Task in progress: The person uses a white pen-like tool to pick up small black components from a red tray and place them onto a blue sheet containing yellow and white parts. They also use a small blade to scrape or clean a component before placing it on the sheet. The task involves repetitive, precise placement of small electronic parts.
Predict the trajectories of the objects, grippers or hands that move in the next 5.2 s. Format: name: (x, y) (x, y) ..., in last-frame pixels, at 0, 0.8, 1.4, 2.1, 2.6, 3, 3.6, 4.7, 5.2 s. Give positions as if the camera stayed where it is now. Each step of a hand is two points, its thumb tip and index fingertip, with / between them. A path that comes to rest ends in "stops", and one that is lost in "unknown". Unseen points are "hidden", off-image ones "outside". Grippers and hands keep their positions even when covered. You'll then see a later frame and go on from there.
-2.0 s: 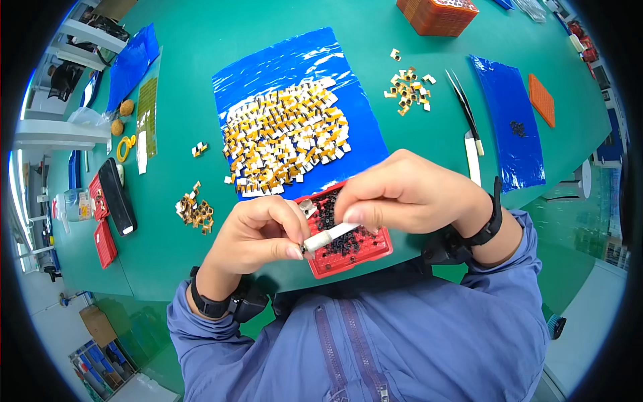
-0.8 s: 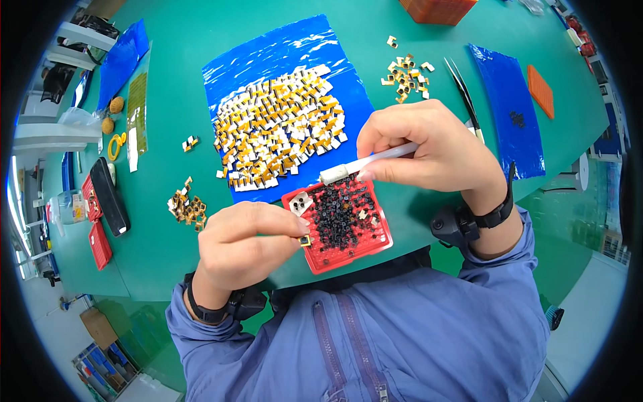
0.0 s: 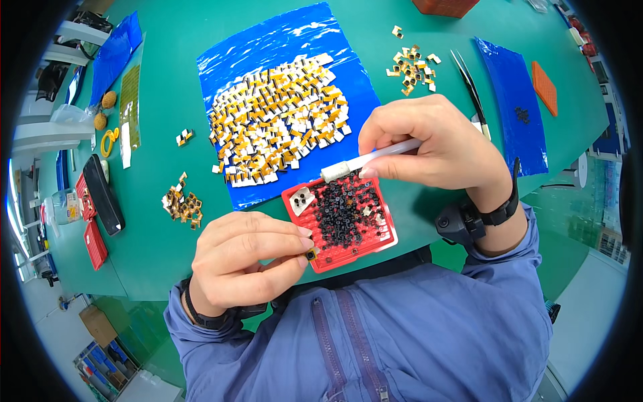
white pen-like tool: (372, 158) (371, 158) (369, 158) (368, 159) (386, 235) (383, 204) (436, 62) (394, 117) (384, 131)
small yellow and white component: (311, 254) (311, 258) (313, 261) (312, 262) (332, 252) hidden hidden hidden hidden
small yellow and white component: (218, 169) (218, 169) (218, 169) (218, 169) (218, 169) (218, 169) (228, 158) (286, 254) (294, 252)
left hand: (302, 260)/(297, 264) (300, 264)/(297, 269) (298, 265)/(298, 272) (298, 265)/(298, 272) (320, 258)/(320, 255) (305, 210)/(305, 194) (223, 167)/(214, 161) (276, 258)/(283, 267) (286, 249)/(283, 248)
right hand: (368, 172)/(381, 157) (366, 171)/(382, 155) (365, 172)/(381, 157) (365, 171)/(380, 155) (369, 239)/(359, 217) (368, 196)/(363, 187) (435, 68)/(439, 63) (388, 124)/(393, 111) (380, 146)/(381, 131)

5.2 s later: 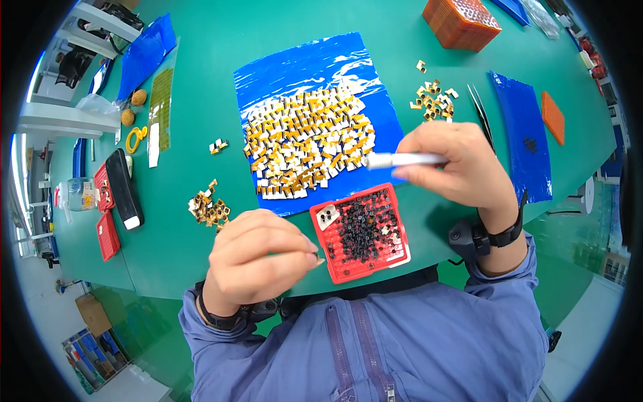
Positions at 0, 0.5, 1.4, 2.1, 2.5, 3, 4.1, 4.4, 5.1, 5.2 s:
white pen-like tool: (407, 160) (371, 231) (371, 230) (382, 231) (378, 237) (407, 220) (572, 305) (572, 303) (508, 179) (495, 167)
small yellow and white component: (320, 260) (333, 245) (319, 253) (333, 252) (336, 257) (338, 258) (345, 263) (326, 232) hidden hidden
left hand: (313, 257)/(313, 255) (322, 244)/(318, 236) (316, 253)/(308, 241) (327, 253)/(319, 243) (330, 258)/(325, 248) (331, 261)/(328, 257) (337, 264)/(336, 265) (319, 234)/(319, 230) (301, 193)/(298, 184) (301, 189)/(299, 174)
right hand: (402, 172)/(404, 159) (377, 227)/(380, 225) (371, 240)/(374, 233) (382, 237)/(380, 227) (381, 248)/(391, 233) (407, 243)/(414, 225) (535, 340)/(536, 320) (541, 340)/(526, 337) (498, 200)/(456, 228) (485, 182)/(445, 211)

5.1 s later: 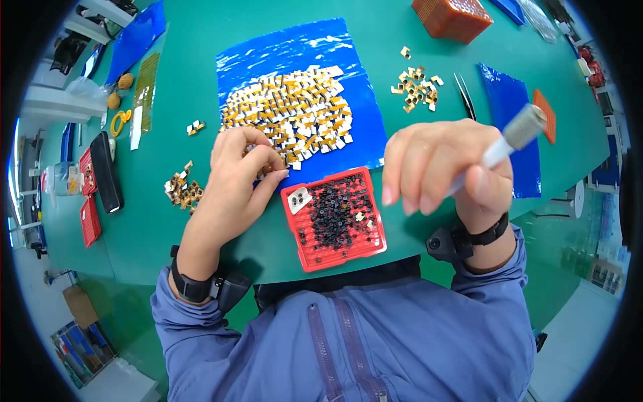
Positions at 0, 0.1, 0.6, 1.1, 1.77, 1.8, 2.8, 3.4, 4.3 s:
white pen-like tool: (492, 156) (477, 143) (450, 122) (410, 133) (346, 192) (347, 190) (366, 191) (359, 202) (355, 217)
small yellow and white component: hidden hidden hidden (195, 166) (271, 176) (287, 179) (319, 210) (309, 224) (313, 237)
left hand: (275, 176)/(272, 166) (275, 172)/(273, 156) (192, 161)/(183, 158) (194, 170)/(185, 169) (254, 168)/(253, 166) (266, 174)/(265, 173) (312, 209)/(312, 201) (300, 217)/(296, 213) (307, 236)/(302, 230)
right hand: (480, 176)/(433, 211) (465, 157)/(421, 193) (438, 122)/(403, 159) (387, 140)/(370, 162) (349, 191)/(353, 196) (351, 189)/(354, 196) (358, 198)/(363, 190) (355, 210)/(356, 200) (362, 233)/(364, 216)

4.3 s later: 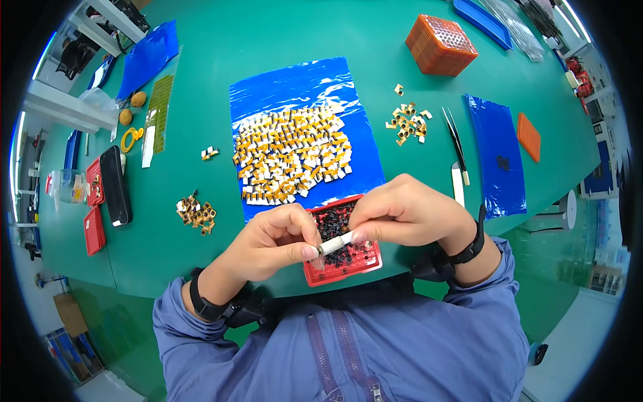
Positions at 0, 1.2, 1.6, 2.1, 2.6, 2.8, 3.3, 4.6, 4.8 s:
white pen-like tool: (354, 236) (369, 188) (369, 185) (369, 182) (374, 176) (374, 175) (374, 178) (346, 215) (352, 213)
small yellow and white component: hidden hidden hidden hidden hidden hidden (207, 161) (311, 224) (310, 226)
left hand: (313, 252)/(310, 247) (312, 265)/(309, 268) (303, 256)/(304, 252) (289, 200)/(285, 196) (270, 183)/(266, 167) (206, 184)/(196, 172) (207, 170)/(205, 167) (301, 222)/(299, 216) (301, 226)/(299, 220)
right hand: (360, 250)/(361, 235) (364, 204)/(373, 187) unknown

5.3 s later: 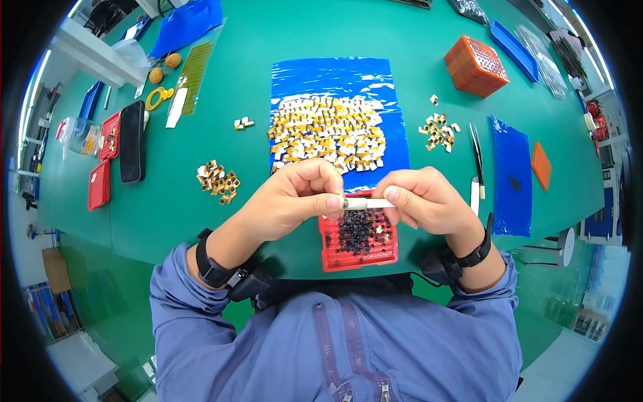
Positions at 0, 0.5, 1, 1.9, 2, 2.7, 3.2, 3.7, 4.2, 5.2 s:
white pen-like tool: (378, 203) (385, 205) (386, 206) (399, 183) (398, 182) (396, 185) (395, 185) (394, 185) (398, 181) (390, 160)
small yellow and white component: (344, 204) (349, 207) (350, 209) (345, 228) (344, 231) (344, 237) (344, 242) (343, 242) (324, 195) hidden
left hand: (339, 200)/(336, 197) (341, 208)/(340, 201) (344, 210)/(340, 205) (332, 228)/(338, 229) (328, 231)/(335, 233) (329, 239)/(334, 237) (327, 243)/(333, 241) (327, 244)/(335, 241) (316, 195)/(315, 192) (331, 173)/(327, 164)
right hand: (380, 207)/(381, 206) (386, 202)/(383, 206) (387, 214)/(384, 210) (395, 191)/(399, 180) (394, 192)/(398, 180) (392, 195)/(398, 183) (392, 195)/(397, 184) (392, 195)/(397, 184) (392, 187)/(398, 181) (388, 165)/(393, 162)

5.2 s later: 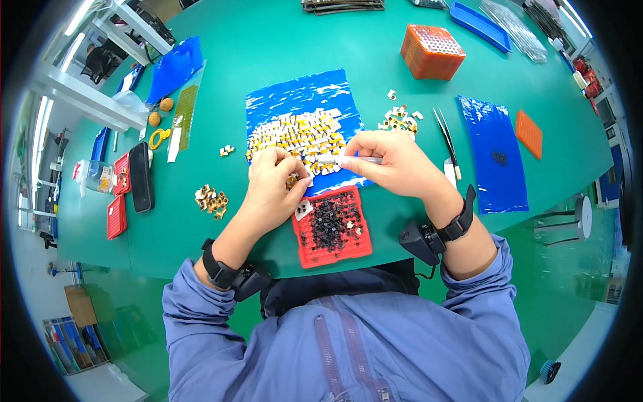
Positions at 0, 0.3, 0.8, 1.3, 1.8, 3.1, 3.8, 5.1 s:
white pen-like tool: (348, 160) (354, 157) (355, 153) (355, 155) (349, 185) (341, 205) (339, 205) (359, 169)
small yellow and white component: hidden hidden hidden (207, 187) (296, 211) (308, 214) (305, 215) (316, 231)
left hand: (304, 182)/(299, 175) (271, 182)/(265, 165) (217, 199)/(211, 187) (204, 192)/(203, 187) (285, 216)/(290, 201) (300, 213)/(299, 204) (298, 214)/(294, 206) (309, 224)/(310, 218)
right hand: (344, 164)/(353, 161) (348, 161)/(354, 160) (350, 156)/(358, 155) (350, 158)/(357, 158) (344, 198)/(346, 191) (343, 206)/(341, 205) (344, 202)/(346, 203) (355, 182)/(359, 172)

